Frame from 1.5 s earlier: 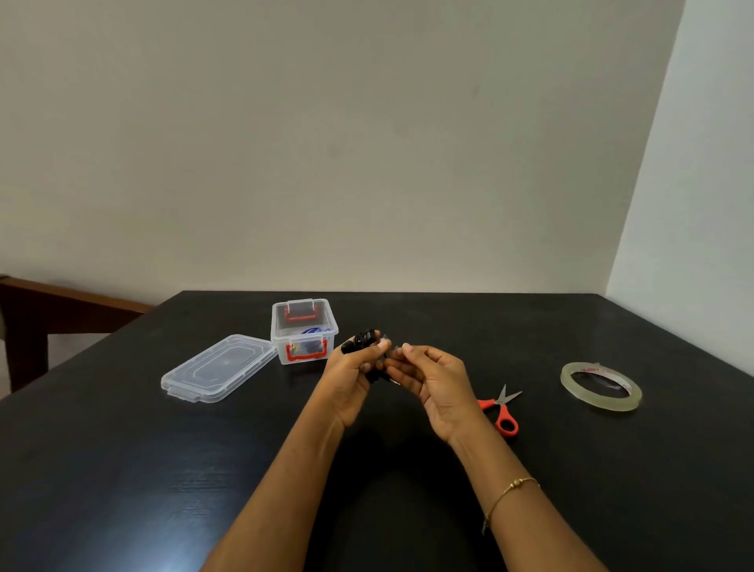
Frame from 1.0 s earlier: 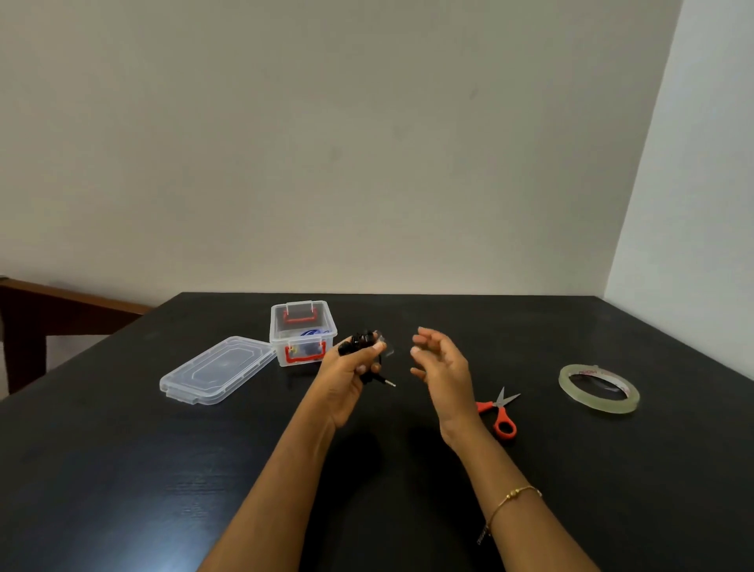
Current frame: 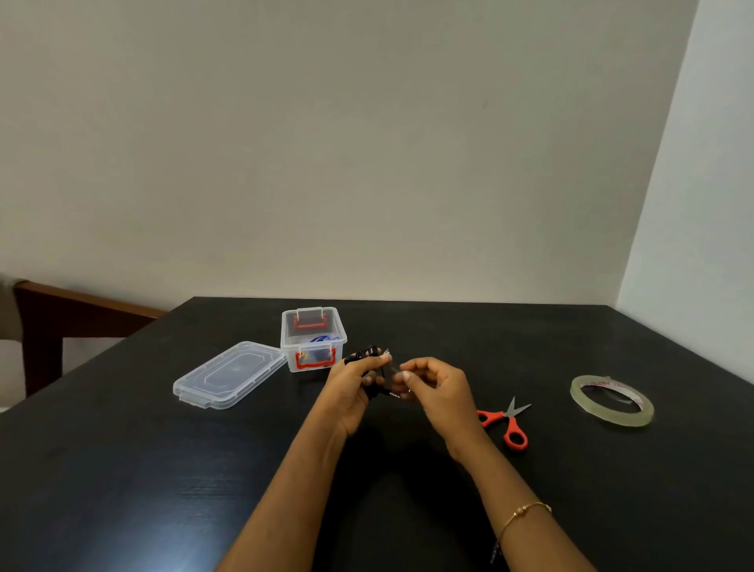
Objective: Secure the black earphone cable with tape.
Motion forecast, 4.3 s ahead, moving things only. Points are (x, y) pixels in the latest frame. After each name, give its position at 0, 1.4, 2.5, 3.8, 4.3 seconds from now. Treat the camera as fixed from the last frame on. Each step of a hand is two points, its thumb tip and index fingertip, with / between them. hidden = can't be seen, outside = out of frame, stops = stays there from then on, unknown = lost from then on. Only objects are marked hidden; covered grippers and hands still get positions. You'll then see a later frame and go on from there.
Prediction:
black earphone cable: (370, 363) (410, 370) (408, 398) (405, 383) (407, 386)
strip of clear tape: (392, 372) hidden hidden (415, 364) (416, 368)
left hand: (389, 361)/(388, 357) (430, 358)/(434, 379) (411, 355)/(424, 376) (400, 335)/(414, 353) (406, 339)/(418, 364)
right hand: (402, 373)/(396, 368) (425, 358)/(411, 368) (420, 365)/(412, 358) (418, 360)/(414, 361) (417, 371)/(424, 353)

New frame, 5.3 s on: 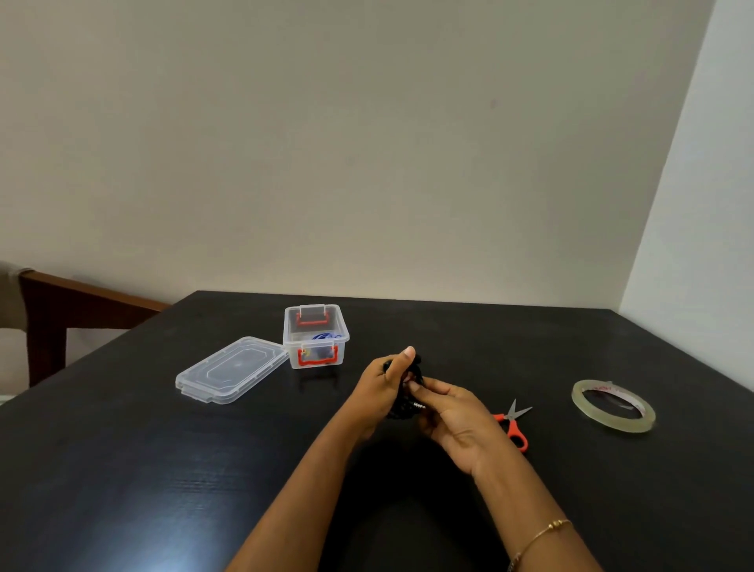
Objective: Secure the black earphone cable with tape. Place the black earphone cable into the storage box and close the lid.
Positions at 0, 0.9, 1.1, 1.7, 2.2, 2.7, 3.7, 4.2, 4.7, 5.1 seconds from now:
black earphone cable: (406, 389) (406, 394) (403, 392) (402, 395) (374, 377) (323, 316) (343, 345) (352, 355) stops
clear plastic lid: (233, 368) (233, 368) (233, 368) (233, 368) (233, 368) (233, 368) (233, 368) (222, 366) (221, 376) (216, 389)
left hand: (410, 344)/(419, 371) (403, 346)/(422, 372) (404, 347)/(411, 378) (398, 352)/(407, 376) (357, 348)/(358, 352) (312, 300)/(309, 303) (335, 335)/(336, 335) (261, 347)/(255, 342) (217, 384)/(217, 404) (179, 405)/(165, 382)
right hand: (407, 385)/(398, 379) (413, 367)/(397, 372) (405, 381)/(401, 375) (408, 388)/(408, 382) (383, 376)/(390, 365) (335, 315)/(341, 312) (347, 329)/(349, 326) (281, 332)/(282, 326) (252, 369)/(258, 366) (260, 381)/(267, 362)

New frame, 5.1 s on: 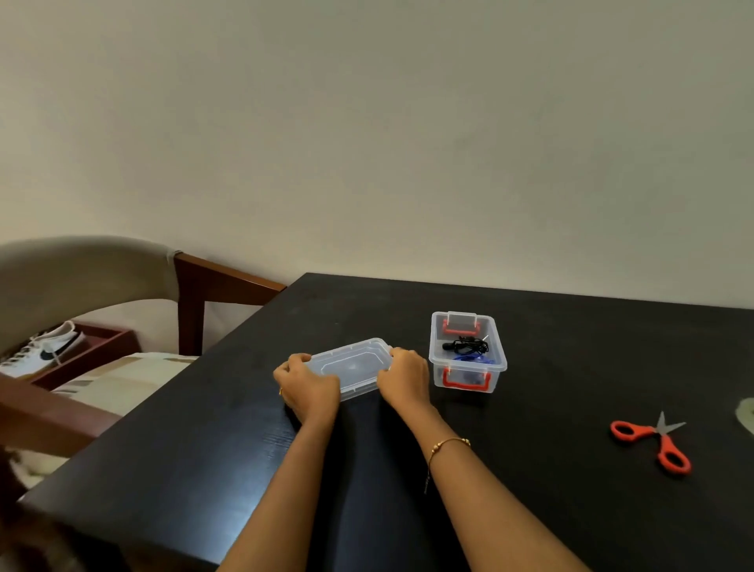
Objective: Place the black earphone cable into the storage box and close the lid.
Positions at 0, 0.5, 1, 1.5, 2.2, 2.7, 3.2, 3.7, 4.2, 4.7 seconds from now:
clear plastic lid: (348, 368) (433, 325) (478, 326) (467, 338) (471, 347) (486, 363) (497, 362) (493, 362) (496, 355) (494, 347)
clear storage box with red latches: (467, 353) (467, 353) (467, 353) (483, 361) (492, 386) (511, 395) (523, 396) (521, 396) (519, 395) (516, 383)
left hand: (324, 380)/(311, 359) (401, 333)/(375, 323) (436, 321)/(438, 329) (433, 339)/(435, 334) (451, 344)/(425, 345) (439, 342)/(416, 334) (446, 350)/(430, 328) (445, 350)/(444, 337) (471, 351)/(465, 342) (468, 353)/(461, 339)
right hand: (389, 365)/(391, 347) (470, 309)/(492, 299) (505, 323)/(511, 310) (490, 332)/(491, 321) (476, 340)/(499, 366) (528, 361)/(551, 357) (545, 361)/(550, 370) (562, 356)/(568, 347) (499, 366)/(531, 350) (497, 363)/(536, 338)

